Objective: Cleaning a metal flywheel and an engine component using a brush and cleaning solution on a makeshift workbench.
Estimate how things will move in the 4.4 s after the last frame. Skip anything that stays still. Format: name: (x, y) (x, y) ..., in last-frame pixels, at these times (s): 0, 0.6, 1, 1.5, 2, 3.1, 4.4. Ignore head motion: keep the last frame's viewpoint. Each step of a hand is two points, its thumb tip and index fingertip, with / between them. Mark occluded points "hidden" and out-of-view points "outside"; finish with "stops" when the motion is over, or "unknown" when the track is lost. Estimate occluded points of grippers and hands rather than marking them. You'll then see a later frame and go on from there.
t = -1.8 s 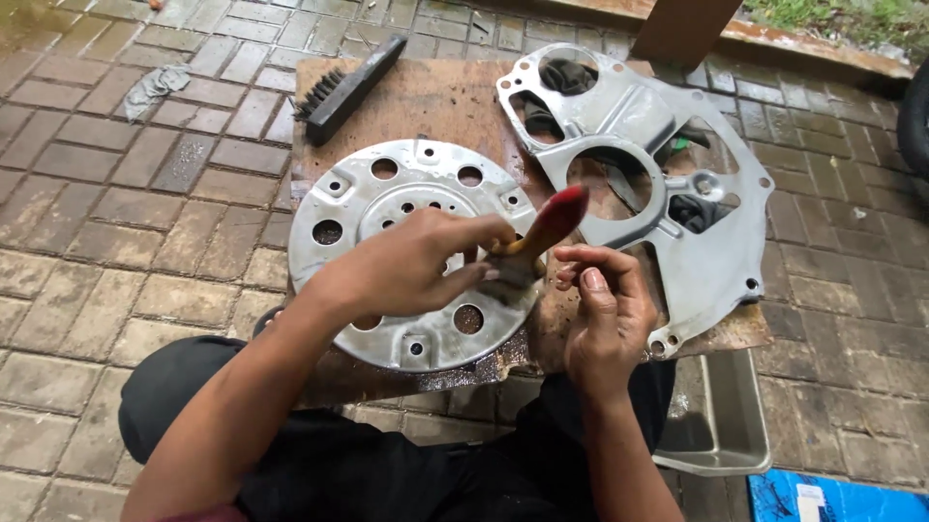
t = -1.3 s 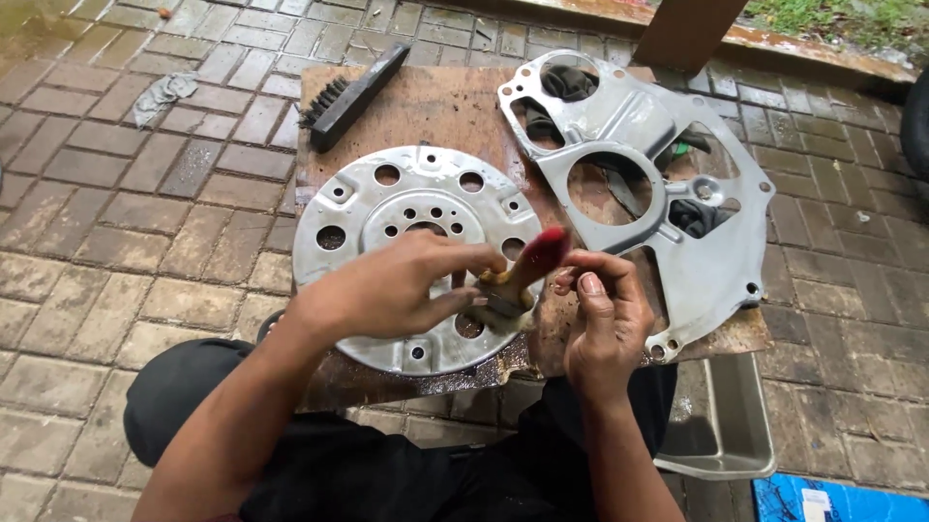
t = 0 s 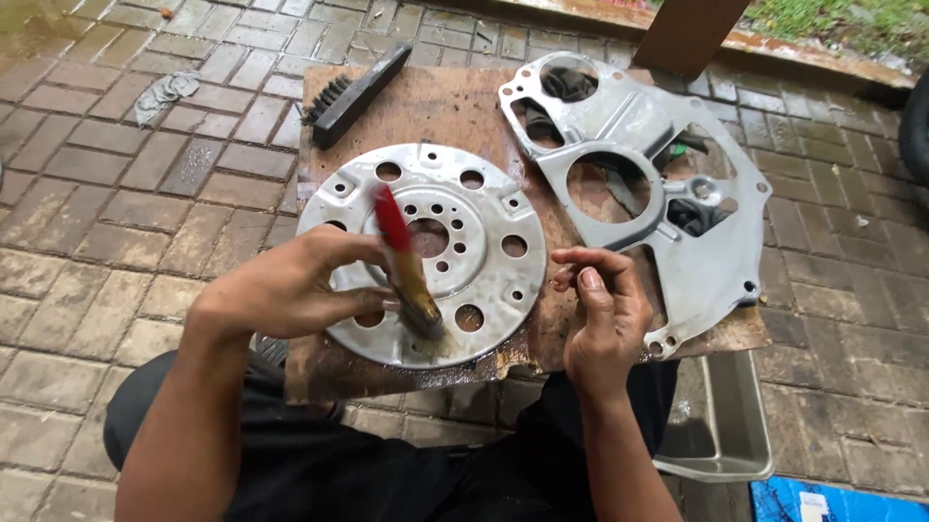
paintbrush with red-tipped yellow handle: (409, 280) (381, 281) (323, 228) (305, 173) (315, 139) (349, 101) (412, 89)
left hand: (388, 310)/(413, 296) (359, 314)/(376, 282) (309, 286)/(316, 242) (295, 233)/(298, 198) (300, 200)/(307, 158) (338, 148)/(342, 121) (395, 132)/(402, 104)

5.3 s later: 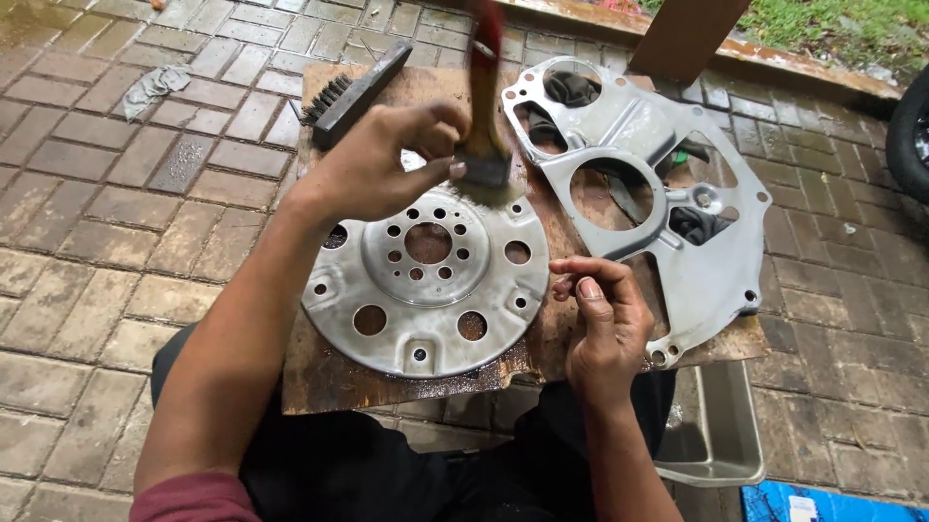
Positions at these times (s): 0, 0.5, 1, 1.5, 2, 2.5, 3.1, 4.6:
paintbrush with red-tipped yellow handle: (483, 123) (488, 117) (528, 160) (528, 206) (539, 188) (515, 225) (547, 219) (475, 303)
left hand: (456, 170)/(480, 143) (461, 157)/(479, 131) (483, 203)/(518, 172) (474, 239)/(519, 203) (499, 228)/(534, 186) (479, 254)/(517, 224) (503, 254)/(544, 217) (433, 319)/(491, 286)

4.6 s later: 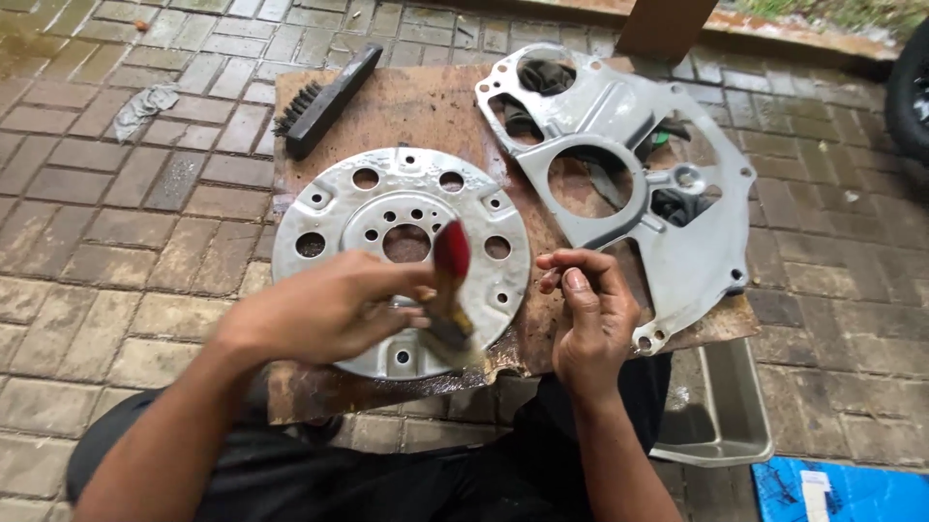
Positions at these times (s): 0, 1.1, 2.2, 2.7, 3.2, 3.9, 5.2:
paintbrush with red-tipped yellow handle: (449, 303) (401, 299) (302, 245) (261, 193) (274, 155) (314, 154) (384, 112)
left hand: (408, 322)/(464, 285) (359, 317)/(410, 299) (279, 290)/(307, 250) (244, 254)/(256, 223) (262, 214)/(267, 179) (305, 215)/(311, 173) (370, 156)/(372, 132)

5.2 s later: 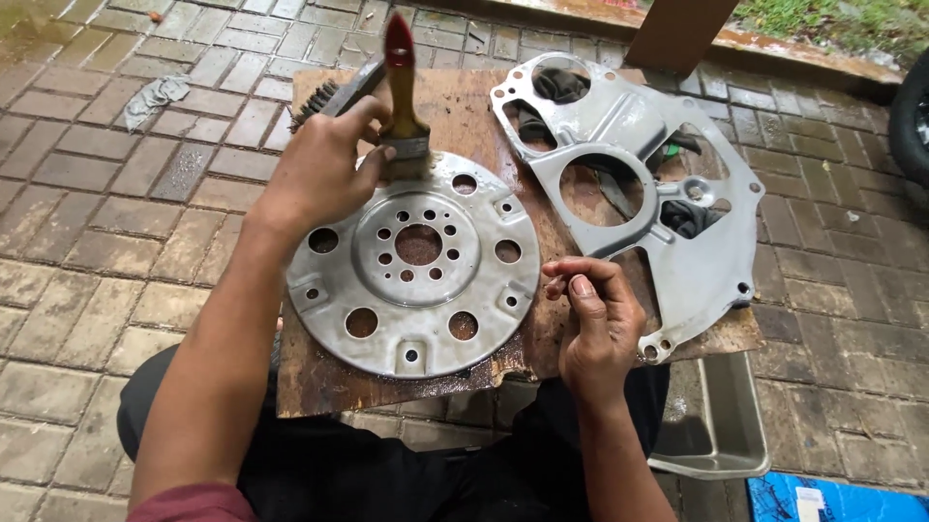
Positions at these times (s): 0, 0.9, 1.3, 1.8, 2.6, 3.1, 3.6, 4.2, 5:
paintbrush with red-tipped yellow handle: (402, 113) (473, 141) (498, 181) (494, 246) (413, 306) (357, 269) (275, 207) (278, 152) (381, 109)
left hand: (386, 155)/(390, 132) (445, 187)/(459, 157) (464, 218)/(490, 181) (452, 278)/(502, 223) (371, 328)/(410, 304) (335, 299)/(359, 268) (269, 256)/(293, 208) (278, 205)/(274, 173) (370, 158)/(374, 128)

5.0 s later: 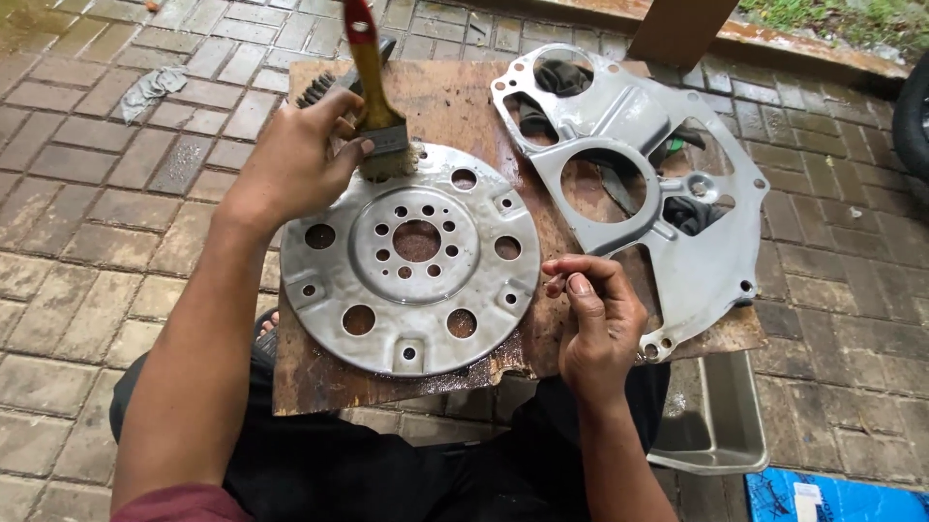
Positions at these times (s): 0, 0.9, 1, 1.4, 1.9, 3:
paintbrush with red-tipped yellow handle: (376, 101) (484, 227) (484, 243) (397, 241) (341, 126) (334, 183)
left hand: (365, 152)/(369, 121) (440, 255)/(478, 214) (442, 278)/(486, 234) (362, 288)/(402, 244) (336, 173)/(338, 164) (331, 244)/(310, 220)

